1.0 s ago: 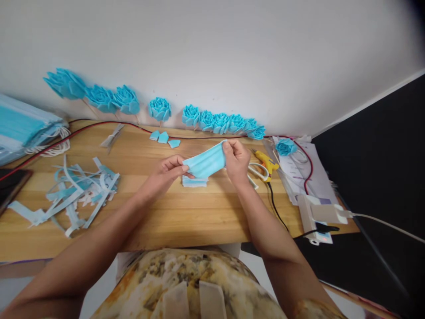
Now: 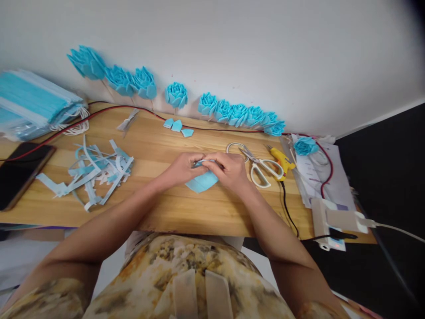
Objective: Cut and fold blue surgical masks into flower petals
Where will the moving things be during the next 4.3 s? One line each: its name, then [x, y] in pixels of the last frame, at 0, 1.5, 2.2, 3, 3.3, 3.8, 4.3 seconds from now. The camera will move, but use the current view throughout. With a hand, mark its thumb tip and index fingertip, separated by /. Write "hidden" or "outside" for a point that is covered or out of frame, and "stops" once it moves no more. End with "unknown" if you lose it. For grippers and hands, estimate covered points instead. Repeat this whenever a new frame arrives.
blue surgical mask piece: [203, 180] [223, 164] [223, 165] [203, 185] [201, 157] [190, 149] [194, 156]
left hand: [210, 168]/[208, 171] [209, 165]/[203, 173] [207, 169]/[198, 174] [212, 169]/[208, 170] [203, 148]/[201, 151] [188, 132]/[188, 139] [192, 139]/[190, 147]
right hand: [203, 162]/[202, 162] [234, 141]/[234, 145] [234, 141]/[235, 146] [208, 159]/[207, 162] [202, 158]/[204, 151] [191, 169]/[198, 176] [189, 169]/[202, 178]

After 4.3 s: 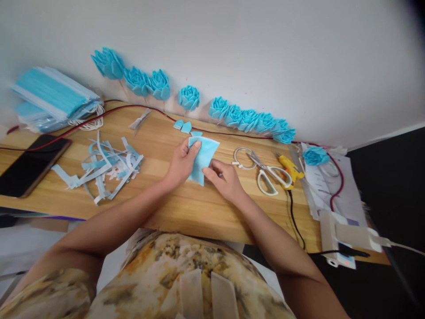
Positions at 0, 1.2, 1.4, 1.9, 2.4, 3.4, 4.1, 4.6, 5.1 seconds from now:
blue surgical mask piece: [203, 159] [214, 173] [219, 173] [227, 165] [230, 162] [232, 165] [211, 186] [207, 155] [200, 152]
left hand: [203, 141]/[199, 149] [220, 177]/[211, 178] [221, 180]/[211, 181] [222, 180]/[213, 183] [221, 172]/[211, 176] [217, 174]/[205, 177] [221, 176]/[218, 175] [210, 145]/[208, 144] [201, 137]/[201, 142]
right hand: [198, 171]/[209, 180] [221, 156]/[221, 159] [227, 152]/[228, 163] [245, 144]/[241, 152] [249, 143]/[245, 150] [249, 143]/[244, 149] [216, 162]/[214, 166] [213, 161]/[211, 156] [193, 173]/[201, 180]

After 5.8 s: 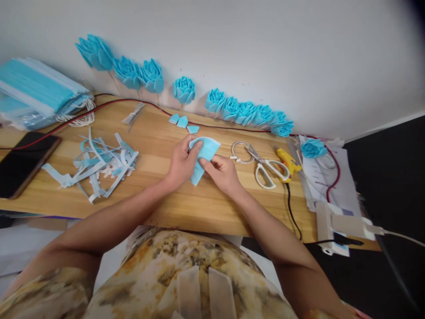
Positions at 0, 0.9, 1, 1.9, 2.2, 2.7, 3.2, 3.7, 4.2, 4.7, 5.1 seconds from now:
blue surgical mask piece: [203, 158] [206, 163] [206, 164] [202, 157] [191, 144] [205, 169] [225, 152] [226, 154] [227, 157] stops
left hand: [203, 140]/[199, 147] [209, 148]/[205, 153] [213, 150]/[207, 152] [211, 145]/[202, 147] [196, 130]/[191, 135] [217, 160]/[213, 159] [215, 163]/[208, 166] [216, 170]/[211, 168] [218, 175]/[210, 173] [215, 162]/[203, 168] [214, 166]/[205, 170]
right hand: [199, 160]/[207, 172] [215, 147]/[217, 159] [217, 146]/[218, 157] [203, 159]/[213, 172] [196, 167]/[204, 181] [214, 153]/[211, 147] [245, 134]/[240, 140] [243, 136]/[241, 141] [244, 137]/[241, 142] [250, 134]/[247, 138] [245, 137]/[245, 139]

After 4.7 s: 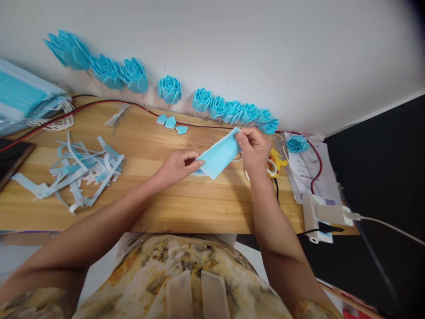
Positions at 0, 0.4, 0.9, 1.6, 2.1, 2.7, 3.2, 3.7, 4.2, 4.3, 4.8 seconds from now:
blue surgical mask piece: [218, 155] [219, 156] [207, 169] [183, 140] [184, 144] [199, 170] [213, 157] [208, 169] [195, 151] [190, 144] [179, 146]
left hand: [203, 162]/[192, 169] [203, 166]/[194, 171] [207, 164]/[200, 164] [180, 129]/[180, 132] [183, 131]/[183, 137] [204, 167]/[200, 169] [206, 175]/[198, 176] [205, 171]/[208, 164] [196, 145]/[197, 144] [189, 138]/[191, 137] [177, 130]/[179, 137]
right hand: [236, 133]/[233, 136] [232, 135]/[232, 137] [214, 149]/[216, 151] [190, 163]/[196, 170] [194, 164]/[201, 170] [208, 150]/[209, 157] [232, 137]/[228, 144] [219, 146]/[217, 153] [198, 155]/[200, 142] [193, 159]/[196, 152] [180, 169]/[187, 175]

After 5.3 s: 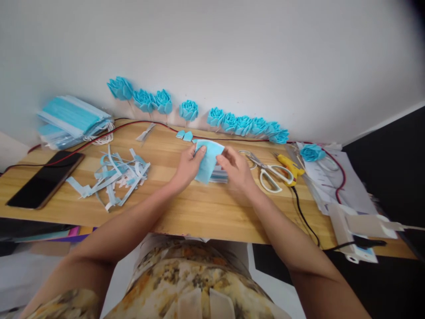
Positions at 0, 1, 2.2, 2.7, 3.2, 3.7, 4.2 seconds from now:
blue surgical mask piece: [207, 159] [229, 170] [203, 156] [208, 163] [208, 164] [214, 174] [223, 167]
left hand: [206, 147]/[206, 153] [224, 180]/[221, 178] [198, 139]/[198, 149] [203, 145]/[201, 154] [204, 147]/[202, 156] [219, 159]/[214, 163] [224, 168]/[218, 170]
right hand: [214, 158]/[214, 158] [239, 148]/[236, 154] [195, 178]/[206, 184] [208, 165]/[216, 179] [222, 150]/[220, 163] [223, 154]/[226, 163] [231, 148]/[233, 156]

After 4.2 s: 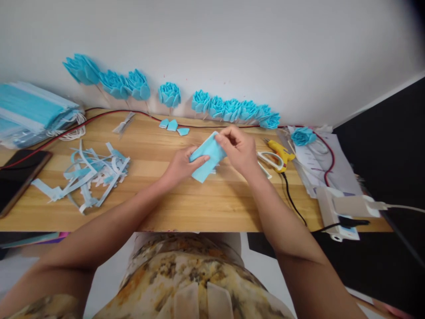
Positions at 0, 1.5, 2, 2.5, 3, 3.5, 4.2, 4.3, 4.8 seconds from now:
blue surgical mask piece: [208, 157] [203, 176] [190, 142] [185, 146] [172, 138] [166, 128] [153, 127] stops
white-handled scissors: [263, 159] [263, 159] [263, 159] [263, 159] [257, 158] [276, 155] [169, 173] [168, 171] [168, 166]
left hand: [210, 158]/[204, 161] [214, 168]/[208, 167] [187, 129]/[189, 135] [178, 131]/[184, 136] [163, 119]/[169, 131] [155, 108]/[162, 120] [136, 111]/[146, 117] [136, 113]/[146, 120] [136, 114]/[147, 121]
right hand: [215, 136]/[218, 144] [202, 153]/[205, 157] [194, 159]/[202, 167] [180, 172]/[186, 176] [256, 155]/[258, 151] [263, 158]/[270, 143] [193, 171]/[184, 179] [191, 170]/[182, 178] [190, 164]/[181, 173]

